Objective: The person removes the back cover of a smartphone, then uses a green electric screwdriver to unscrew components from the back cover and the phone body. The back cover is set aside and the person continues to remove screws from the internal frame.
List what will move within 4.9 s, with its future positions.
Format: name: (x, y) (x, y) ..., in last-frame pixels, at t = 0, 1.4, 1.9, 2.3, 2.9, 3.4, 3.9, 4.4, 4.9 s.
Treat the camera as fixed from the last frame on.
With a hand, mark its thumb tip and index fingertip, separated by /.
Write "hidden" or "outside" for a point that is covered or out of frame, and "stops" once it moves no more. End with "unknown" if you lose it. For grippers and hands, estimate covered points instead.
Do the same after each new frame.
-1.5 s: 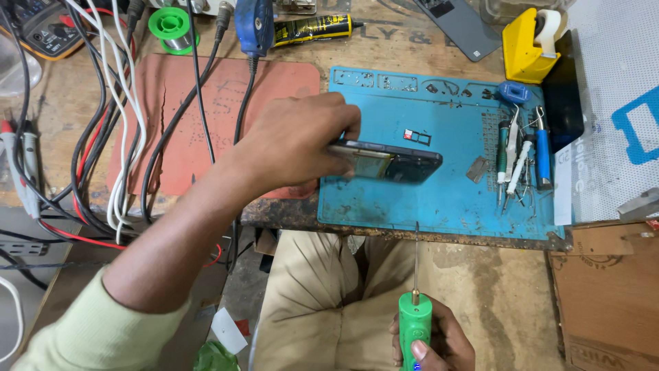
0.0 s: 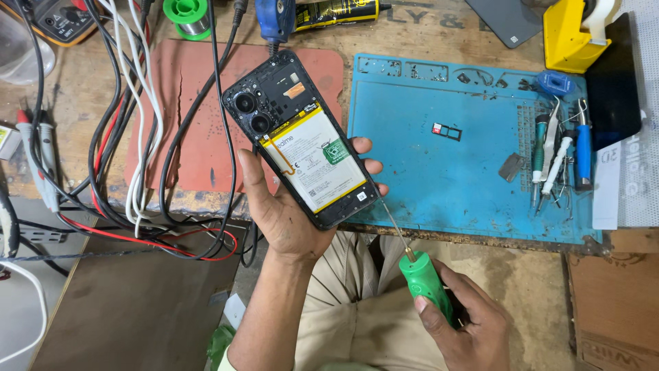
black smartphone with exposed battery: (301, 141) (315, 147) (316, 146) (316, 147) (319, 148) (320, 148) (319, 148) (312, 152) (317, 184)
green electric screwdriver: (424, 282) (418, 272) (415, 264) (413, 260) (409, 252) (406, 246) (408, 247) (444, 254) (421, 270)
left hand: (235, 160)/(331, 123) (236, 163)/(338, 126) (240, 163)/(333, 131) (241, 165)/(344, 135) (243, 167)/(350, 140) (245, 166)/(356, 142) (248, 165)/(352, 142) (250, 158)/(337, 132) (260, 166)/(348, 134)
right hand: (420, 300)/(435, 262) (414, 288)/(426, 248) (413, 284)/(426, 243) (411, 279)/(422, 238) (406, 270)/(419, 230) (404, 265)/(417, 225) (407, 267)/(418, 226) (450, 273)/(457, 231) (423, 290)/(426, 248)

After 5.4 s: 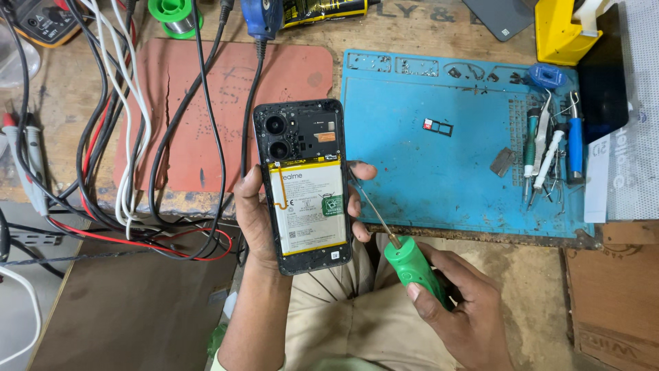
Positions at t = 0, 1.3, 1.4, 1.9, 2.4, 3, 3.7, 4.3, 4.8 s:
black smartphone with exposed battery: (303, 187) (292, 215) (294, 216) (291, 219) (291, 221) (290, 223) (293, 222) (304, 229) (297, 227)
green electric screwdriver: (412, 266) (429, 265) (432, 259) (438, 250) (436, 250) (433, 247) (434, 245) (439, 239) (435, 255)
left hand: (247, 169)/(335, 142) (240, 187)/(333, 126) (243, 188)/(339, 130) (247, 187)/(347, 139) (249, 185)/(352, 145) (254, 184)/(355, 148) (259, 179)/(363, 149) (276, 183)/(382, 171) (272, 178)/(375, 165)
right hand: (411, 286)/(415, 246) (429, 285)/(436, 242) (430, 282)/(439, 239) (433, 272)/(445, 225) (431, 275)/(442, 225) (426, 270)/(439, 222) (426, 269)/(438, 223) (428, 266)/(444, 216) (425, 280)/(439, 230)

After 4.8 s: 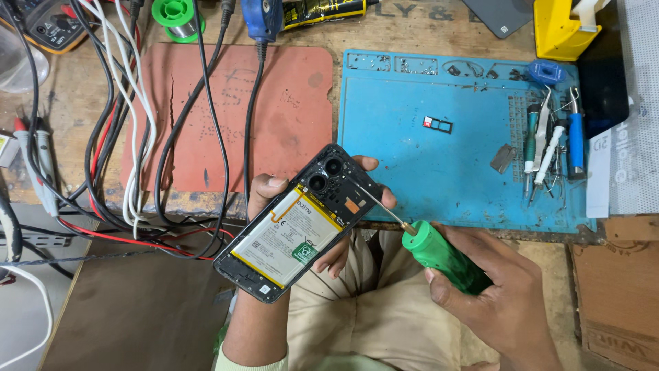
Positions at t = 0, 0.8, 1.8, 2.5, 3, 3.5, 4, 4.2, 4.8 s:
black smartphone with exposed battery: (298, 224) (298, 226) (294, 226) (294, 226) (295, 225) (295, 225) (297, 225) (297, 225) (310, 207)
green electric screwdriver: (436, 250) (432, 254) (423, 256) (419, 258) (433, 255) (435, 256) (432, 251) (431, 250) (413, 281)
left hand: (273, 176)/(374, 162) (279, 176)/(375, 166) (275, 179)/(374, 167) (276, 177)/(373, 163) (272, 177)/(369, 160) (269, 177)/(370, 158) (270, 179)/(370, 157) (271, 179)/(372, 158) (261, 193)/(302, 116)
right hand: (426, 275)/(439, 226) (418, 272)/(432, 226) (411, 277)/(422, 231) (408, 278)/(420, 233) (419, 274)/(434, 233) (424, 275)/(441, 239) (420, 271)/(436, 232) (420, 269)/(436, 231) (409, 304)/(416, 259)

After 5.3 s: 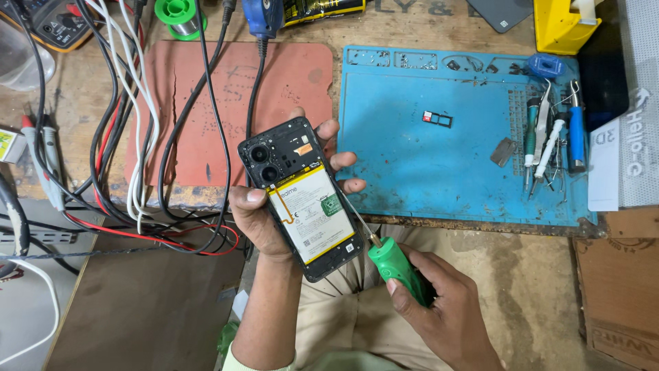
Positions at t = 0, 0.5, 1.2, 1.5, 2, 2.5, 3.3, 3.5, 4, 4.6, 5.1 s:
black smartphone with exposed battery: (302, 199) (299, 198) (301, 204) (303, 207) (303, 161) (308, 151) stops
green electric screwdriver: (395, 268) (389, 268) (389, 261) (388, 251) (406, 265) (395, 276) (335, 329) (320, 354) (338, 331) (324, 358) (386, 319)
left hand: (256, 198)/(298, 126) (254, 206)/(293, 122) (261, 209)/(304, 121) (264, 211)/(316, 118) (274, 117)/(301, 115) (344, 197)/(366, 188) (258, 227)/(289, 243) (120, 220)/(175, 241) (246, 268)/(247, 246) (61, 265)/(86, 267) (338, 210)/(269, 173)
right hand: (390, 284)/(399, 249) (385, 284)/(393, 248) (386, 275)/(390, 248) (386, 266)/(390, 239) (411, 283)/(406, 243) (404, 295)/(389, 248) (351, 358)/(334, 312) (330, 360)/(323, 320) (349, 353)/(335, 312) outside/(332, 323) (393, 338)/(378, 296)

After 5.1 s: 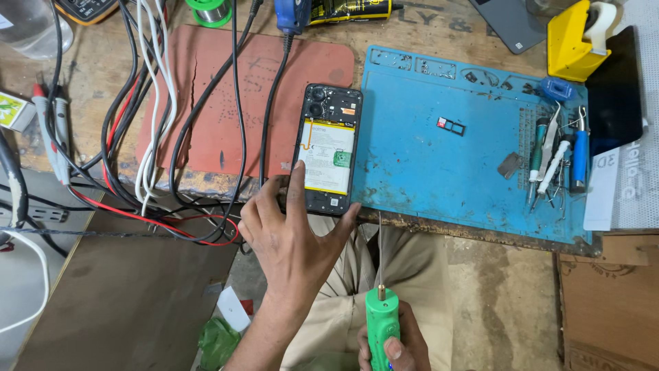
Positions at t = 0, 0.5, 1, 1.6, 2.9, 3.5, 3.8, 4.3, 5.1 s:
black smartphone with exposed battery: (326, 149) (299, 148) (264, 158) (263, 154) (273, 154) (272, 154) (272, 153) (272, 153) (264, 159)
green electric screwdriver: (383, 323) (390, 319) (375, 305) (380, 297) (368, 291) (364, 292) (362, 291) (365, 288) (360, 283)
left hand: (350, 209)/(289, 167) (297, 187)/(210, 139) (179, 155)/(239, 106) (182, 151)/(251, 99) (201, 135)/(267, 96) (199, 135)/(266, 96) (198, 135)/(264, 96) (198, 134)/(267, 97) (187, 169)/(258, 115)
right hand: (392, 341)/(375, 299) (398, 337)/(379, 297) (377, 318)/(371, 284) (379, 307)/(375, 279) (364, 303)/(367, 271) (360, 303)/(365, 274) (357, 304)/(362, 273) (360, 299)/(364, 272) (356, 298)/(362, 268)

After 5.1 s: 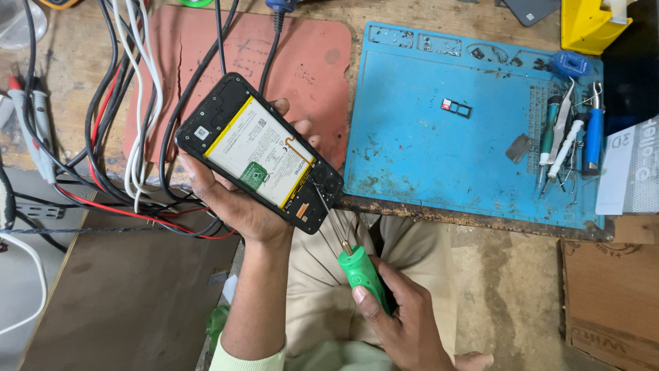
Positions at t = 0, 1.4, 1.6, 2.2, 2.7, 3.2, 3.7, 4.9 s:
black smartphone with exposed battery: (258, 153) (253, 190) (255, 192) (251, 184) (242, 179) (237, 204) (235, 207) (229, 179)
green electric screwdriver: (362, 275) (340, 296) (337, 297) (338, 298) (351, 298) (341, 302) (334, 296) (386, 281)
left hand: (176, 168)/(249, 106) (192, 244)/(212, 139) (193, 248)/(213, 143) (172, 225)/(213, 135) (153, 210)/(204, 131) (158, 259)/(204, 160) (167, 269)/(212, 173) (136, 201)/(231, 137)
right hand: (359, 291)/(365, 260) (342, 302)/(333, 289) (338, 302)/(330, 291) (336, 308)/(335, 293) (350, 309)/(343, 291) (342, 311)/(333, 296) (334, 304)/(328, 284) (379, 297)/(387, 264)

